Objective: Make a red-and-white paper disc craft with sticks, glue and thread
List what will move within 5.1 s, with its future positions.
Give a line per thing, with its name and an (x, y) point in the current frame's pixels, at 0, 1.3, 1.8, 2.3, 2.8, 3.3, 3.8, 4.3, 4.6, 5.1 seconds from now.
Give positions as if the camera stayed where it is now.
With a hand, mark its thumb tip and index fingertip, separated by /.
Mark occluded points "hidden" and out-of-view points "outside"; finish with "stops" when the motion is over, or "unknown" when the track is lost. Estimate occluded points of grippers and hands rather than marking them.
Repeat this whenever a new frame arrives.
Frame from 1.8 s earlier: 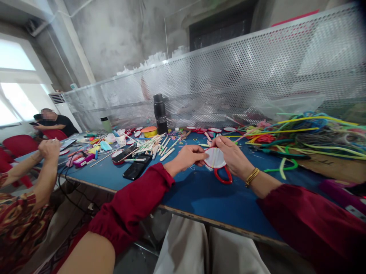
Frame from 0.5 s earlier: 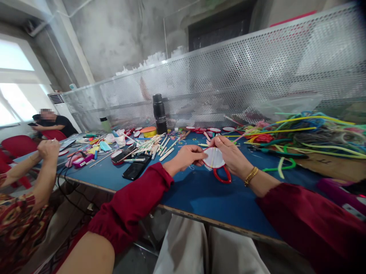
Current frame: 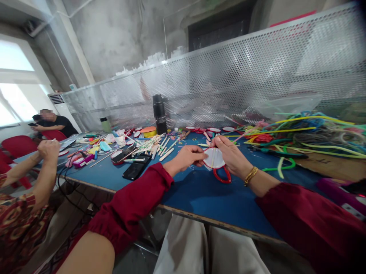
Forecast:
red-and-white paper disc: (214, 158) (210, 149) (209, 149) (210, 150) (209, 148) stops
left hand: (210, 156)/(204, 157) (211, 159)/(210, 142) (211, 161)/(209, 140) (210, 155)/(210, 146) (205, 147)/(205, 146) (202, 146)/(205, 144) (203, 146)/(204, 146) (203, 147)/(204, 147) stops
right hand: (213, 137)/(213, 146) (215, 142)/(207, 141) (215, 142)/(208, 140) (212, 146)/(208, 143) (213, 137)/(213, 152) (212, 138)/(211, 153) stops

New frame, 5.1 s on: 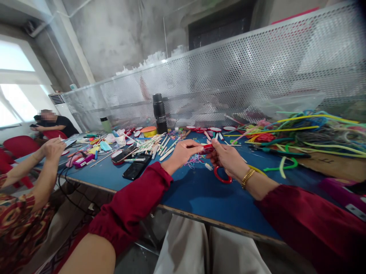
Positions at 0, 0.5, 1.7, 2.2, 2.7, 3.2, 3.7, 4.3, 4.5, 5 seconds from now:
red-and-white paper disc: (208, 148) (208, 149) (209, 148) (204, 149) (202, 148) (201, 148) (200, 152) (202, 148) (204, 147) (200, 148)
left hand: (205, 148)/(203, 149) (203, 147)/(204, 146) (206, 147)/(205, 143) (204, 148)/(202, 142) (197, 140)/(198, 139) (201, 148)/(200, 146) (199, 144)/(198, 142) (199, 145)/(201, 143) (207, 160)/(201, 135) (206, 159)/(202, 138)
right hand: (210, 138)/(210, 150) (211, 137)/(212, 151) (210, 142)/(208, 142) (208, 148)/(208, 135) (204, 148)/(209, 148) (203, 148)/(206, 148) (202, 152)/(206, 152) (203, 150)/(210, 149) (206, 148)/(211, 142) (206, 152)/(203, 140)

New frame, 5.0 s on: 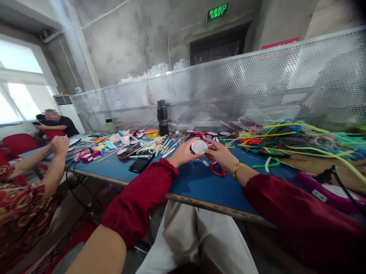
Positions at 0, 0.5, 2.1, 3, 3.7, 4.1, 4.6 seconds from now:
left hand: (204, 156)/(201, 138) (203, 157)/(202, 141) (195, 145)/(196, 145) (195, 144)/(197, 142) (199, 149)/(199, 145) stops

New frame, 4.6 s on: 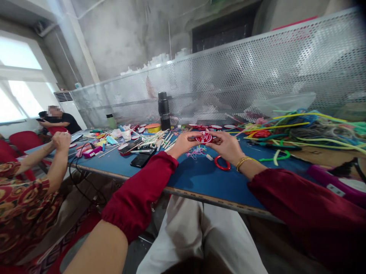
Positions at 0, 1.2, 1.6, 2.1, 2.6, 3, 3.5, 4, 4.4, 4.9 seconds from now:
red-and-white paper disc: (204, 138) (204, 137) (204, 137) (204, 139) (204, 140) (201, 144) (200, 147) (207, 138) stops
left hand: (203, 143)/(203, 136) (202, 143)/(203, 133) (203, 142)/(204, 134) (202, 141)/(203, 136) (202, 139)/(202, 137) (199, 134)/(201, 137) (202, 139)/(203, 139) (206, 142)/(201, 129) (209, 146)/(207, 134) (208, 146)/(205, 134)
right hand: (206, 144)/(206, 133) (205, 143)/(206, 132) (205, 142)/(207, 133) (205, 140)/(208, 137) (205, 140)/(207, 138) (205, 141)/(206, 141) (201, 146)/(206, 146) (210, 140)/(214, 140) stops

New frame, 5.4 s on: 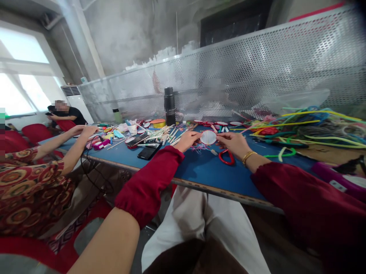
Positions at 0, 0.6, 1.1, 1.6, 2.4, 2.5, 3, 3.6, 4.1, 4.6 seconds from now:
left hand: (203, 134)/(204, 138) (202, 133)/(203, 133) (205, 135)/(203, 136) (205, 137)/(202, 138) (211, 148)/(211, 134) stops

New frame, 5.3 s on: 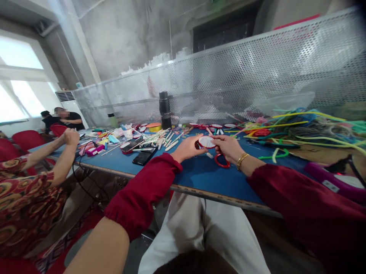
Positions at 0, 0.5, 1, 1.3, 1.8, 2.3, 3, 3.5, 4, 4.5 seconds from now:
left hand: (209, 152)/(206, 135) (207, 150)/(207, 141) (207, 150)/(207, 141) (209, 149)/(208, 139) (204, 139)/(203, 133) (199, 137)/(200, 136) (203, 144)/(202, 141) (207, 156)/(206, 137) (208, 159)/(206, 133) (200, 139)/(201, 136)

